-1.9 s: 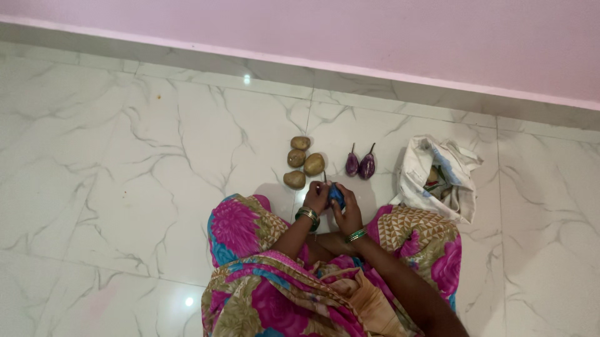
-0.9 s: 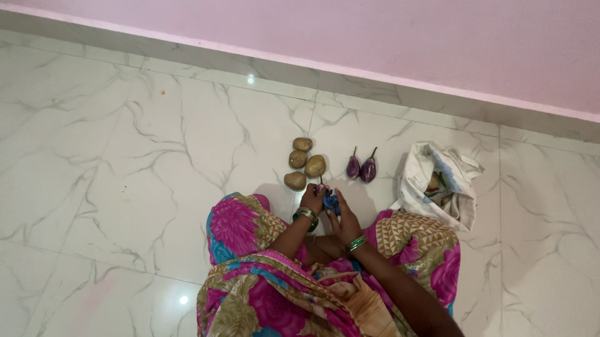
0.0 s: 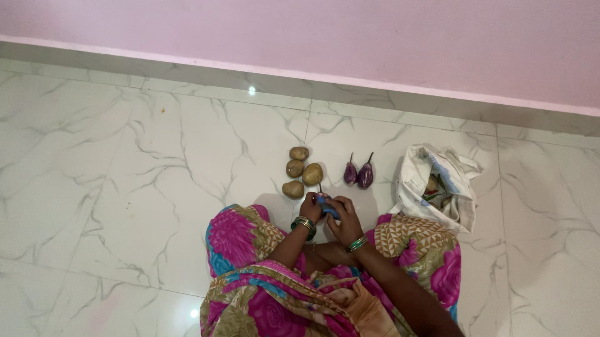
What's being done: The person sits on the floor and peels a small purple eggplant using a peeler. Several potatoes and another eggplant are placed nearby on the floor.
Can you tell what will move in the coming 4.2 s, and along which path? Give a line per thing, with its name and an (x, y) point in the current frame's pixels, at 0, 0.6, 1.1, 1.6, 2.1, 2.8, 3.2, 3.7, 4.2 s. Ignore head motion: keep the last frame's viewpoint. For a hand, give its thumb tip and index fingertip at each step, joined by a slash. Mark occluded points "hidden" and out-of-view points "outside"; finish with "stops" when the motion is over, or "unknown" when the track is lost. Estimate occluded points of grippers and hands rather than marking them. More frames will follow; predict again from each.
small purple eggplant: (320, 200) (315, 198) (326, 202) (332, 206) (322, 202) (327, 207) (316, 200) (323, 200) (332, 211)
blue peeler: (328, 208) (327, 211) (333, 202) (343, 203) (333, 209) (339, 206) (322, 220) (334, 208) (344, 201)
left hand: (320, 197)/(319, 195) (323, 192)/(315, 194) (326, 194)/(323, 198) (331, 198)/(329, 198) (321, 190)/(319, 194) (326, 197)/(325, 199) (310, 184)/(314, 189) (320, 189)/(323, 192) (335, 196)/(331, 201)
right hand: (330, 217)/(329, 201) (327, 220)/(330, 200) (336, 209)/(332, 193) (341, 203)/(344, 192) (334, 214)/(331, 199) (337, 208)/(335, 195) (326, 226)/(319, 209) (335, 213)/(333, 197) (341, 200)/(343, 190)

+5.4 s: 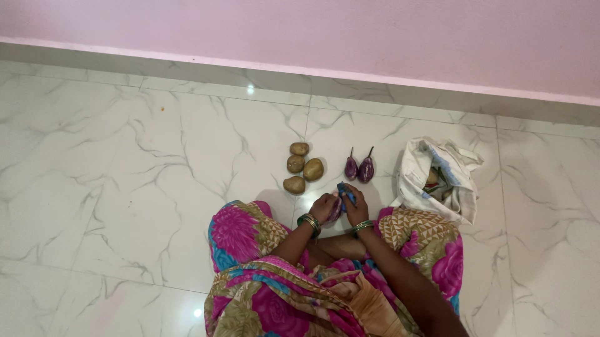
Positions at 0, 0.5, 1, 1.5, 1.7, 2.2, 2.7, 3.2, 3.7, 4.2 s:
small purple eggplant: (335, 208) (324, 195) (317, 193) (322, 196) (321, 194) (316, 193) (328, 202) (334, 205) (326, 201) (319, 194)
blue peeler: (347, 195) (332, 207) (327, 212) (334, 205) (331, 207) (327, 211) (341, 200) (347, 196) (339, 200) (325, 215)
left hand: (338, 194)/(337, 199) (319, 184)/(318, 189) (311, 181)/(316, 186) (317, 181)/(323, 185) (317, 181)/(320, 186) (310, 178)/(314, 181) (330, 187)/(327, 188) (336, 193)/(335, 193) (325, 186)/(326, 193) (317, 177)/(319, 191)
right hand: (344, 195)/(346, 184) (334, 214)/(328, 197) (332, 220)/(322, 200) (337, 212)/(331, 193) (333, 214)/(327, 196) (331, 217)/(322, 198) (342, 206)/(338, 187) (345, 197)/(345, 184) (340, 204)/(336, 188) (328, 218)/(319, 202)

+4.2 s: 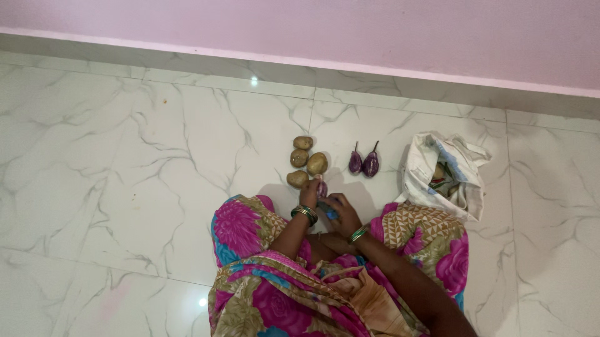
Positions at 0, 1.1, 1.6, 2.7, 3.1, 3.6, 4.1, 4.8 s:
small purple eggplant: (322, 189) (338, 201) (334, 203) (323, 191) (330, 199) (336, 203) (329, 200) (334, 203)
blue peeler: (328, 211) (351, 190) (350, 191) (332, 208) (344, 196) (350, 190) (340, 200) (347, 195)
left hand: (320, 172)/(322, 186) (340, 191)/(337, 192) (338, 195)/(341, 194) (315, 178)/(319, 181) (328, 184)/(329, 185) (338, 188)/(339, 190) (329, 182)/(330, 186) (336, 187)/(338, 187)
right hand: (331, 214)/(322, 198) (349, 193)/(350, 178) (347, 194)/(346, 179) (335, 214)/(327, 194) (342, 200)/(339, 182) (346, 192)/(346, 179) (342, 206)/(337, 187) (346, 198)/(343, 181)

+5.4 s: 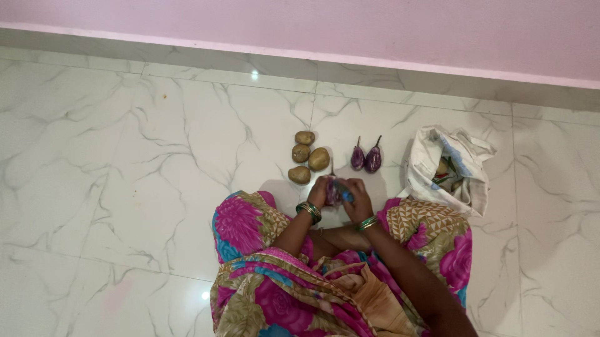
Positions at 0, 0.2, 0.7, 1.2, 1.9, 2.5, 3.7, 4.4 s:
small purple eggplant: (331, 193) (341, 196) (330, 190) (324, 184) stops
blue peeler: (344, 192) (354, 184) (342, 195) (331, 205) (334, 200) (329, 209) (336, 200) (331, 206)
left hand: (325, 173)/(334, 175) (341, 182)/(342, 184) (326, 172)/(336, 178) (318, 169)/(322, 176) (321, 172)/(322, 177) (316, 169)/(321, 176) (323, 171)/(327, 174) (316, 171)/(319, 177)
right hand: (346, 199)/(341, 179) (349, 186)/(350, 173) (343, 201)/(339, 182) (334, 211)/(325, 191) (336, 208)/(329, 188) (335, 215)/(322, 195) (336, 205)/(332, 186) (333, 211)/(324, 193)

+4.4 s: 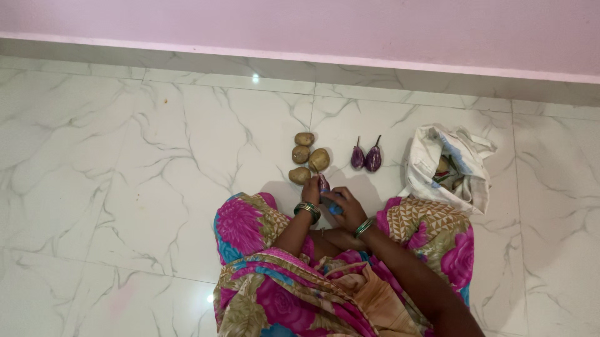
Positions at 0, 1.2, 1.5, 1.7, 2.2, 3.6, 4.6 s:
small purple eggplant: (323, 185) (327, 186) (330, 189) (340, 197) (326, 186) (327, 190) (333, 195)
blue peeler: (332, 206) (337, 200) (341, 197) (353, 186) (334, 204) (340, 198) (345, 191)
left hand: (316, 171)/(320, 177) (322, 173)/(327, 175) (322, 175)/(329, 180) (337, 182)/(340, 187) (319, 170)/(327, 177) (327, 172)/(332, 177) (330, 176)/(335, 183)
right hand: (334, 211)/(324, 194) (338, 208)/(331, 189) (342, 204)/(335, 184) (349, 186)/(348, 175) (337, 210)/(327, 191) (341, 203)/(336, 185) (345, 196)/(342, 180)

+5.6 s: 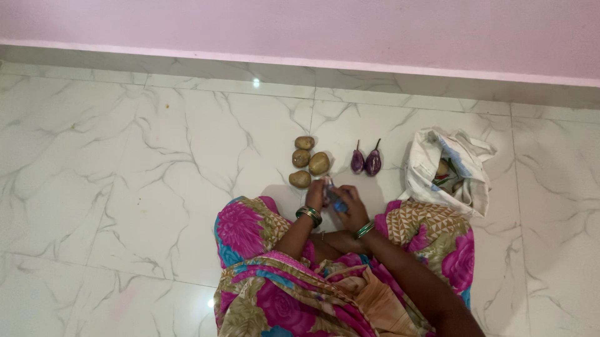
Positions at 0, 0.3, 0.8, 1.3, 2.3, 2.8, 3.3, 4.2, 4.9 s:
blue peeler: (337, 202) (340, 201) (329, 210) (341, 197) (336, 203) (331, 209) (350, 189) (330, 211) (331, 205)
left hand: (321, 178)/(326, 184) (327, 178)/(330, 183) (317, 176)/(321, 176) (331, 183)/(333, 178) (317, 175)/(325, 180) (321, 178)/(320, 172) (333, 182)/(337, 187) (315, 174)/(323, 178) (318, 175)/(322, 172)
right hand: (339, 209)/(334, 189) (343, 207)/(336, 188) (334, 216)/(324, 197) (344, 205)/(338, 184) (339, 210)/(331, 190) (336, 215)/(326, 193) (348, 192)/(346, 176) (334, 217)/(324, 198) (336, 214)/(327, 191)

